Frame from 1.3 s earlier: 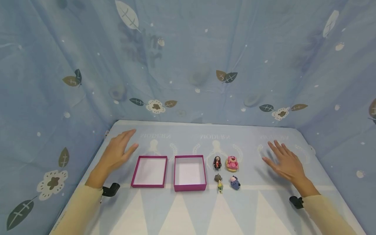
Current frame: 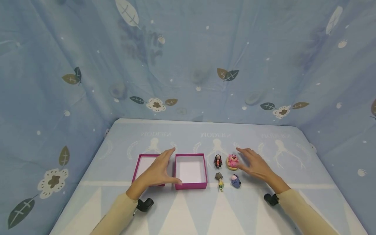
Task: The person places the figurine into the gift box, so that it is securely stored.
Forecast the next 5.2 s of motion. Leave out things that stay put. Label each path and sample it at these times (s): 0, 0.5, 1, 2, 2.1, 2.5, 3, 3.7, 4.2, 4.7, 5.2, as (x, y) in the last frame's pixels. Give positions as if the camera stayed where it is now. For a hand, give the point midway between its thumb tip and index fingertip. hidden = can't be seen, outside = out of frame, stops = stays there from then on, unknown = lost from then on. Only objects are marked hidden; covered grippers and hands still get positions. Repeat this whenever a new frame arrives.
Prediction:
pink bear figurine: (233, 161) (233, 161) (233, 161) (233, 161) (233, 161) (233, 161) (233, 160) (233, 159) (232, 158) (226, 150) (210, 153)
left hand: (177, 165) (179, 166) (179, 169) (177, 172) stops
right hand: (235, 157) (230, 161) (231, 162) (231, 162) (231, 162) (230, 161) (231, 160) (231, 160) (230, 159) (224, 152) (209, 155)

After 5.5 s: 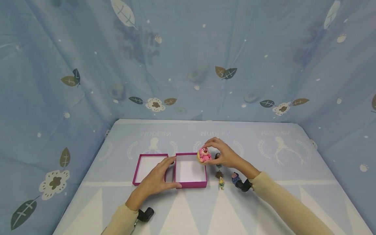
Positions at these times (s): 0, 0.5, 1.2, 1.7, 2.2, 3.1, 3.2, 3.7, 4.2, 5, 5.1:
pink bear figurine: (204, 155) (202, 158) (198, 159) (197, 161) (197, 162) (197, 164) stops
right hand: (202, 157) (200, 160) (195, 160) (195, 162) (194, 163) (194, 164) stops

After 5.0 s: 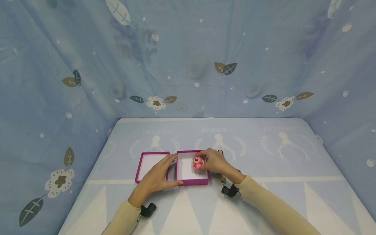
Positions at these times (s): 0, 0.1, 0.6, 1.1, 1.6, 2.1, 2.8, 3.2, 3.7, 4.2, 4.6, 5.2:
blue donkey figurine: (237, 176) (237, 176) (237, 176) (237, 176) (237, 176) (237, 176) (237, 176) (237, 176) (237, 176) (237, 176) (237, 174) (240, 168)
right hand: (194, 164) (194, 164) (194, 164) (194, 164) (199, 160) (226, 152) (234, 173) (233, 174) (233, 175) (236, 175) (235, 175) (238, 169)

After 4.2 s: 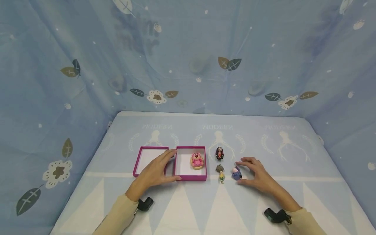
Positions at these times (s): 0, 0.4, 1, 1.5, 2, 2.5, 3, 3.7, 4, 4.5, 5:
blue donkey figurine: (236, 174) (236, 173) (240, 167) (240, 155) (231, 151) (219, 150) (204, 161) (199, 167) stops
right hand: (235, 173) (234, 173) (238, 167) (238, 155) (229, 150) (217, 149) (202, 160) (198, 166) stops

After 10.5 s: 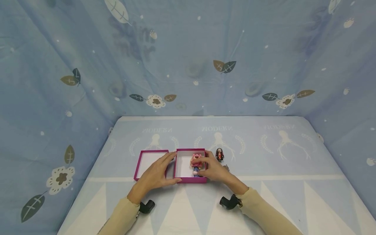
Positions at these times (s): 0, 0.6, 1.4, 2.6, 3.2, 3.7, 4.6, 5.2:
black-haired girl figurine: (220, 155) (220, 155) (220, 155) (220, 155) (220, 155) (218, 154) (220, 147) (213, 136)
right hand: (191, 168) (193, 169) (201, 159) (225, 152) (216, 155) (216, 156) (217, 147) (211, 137)

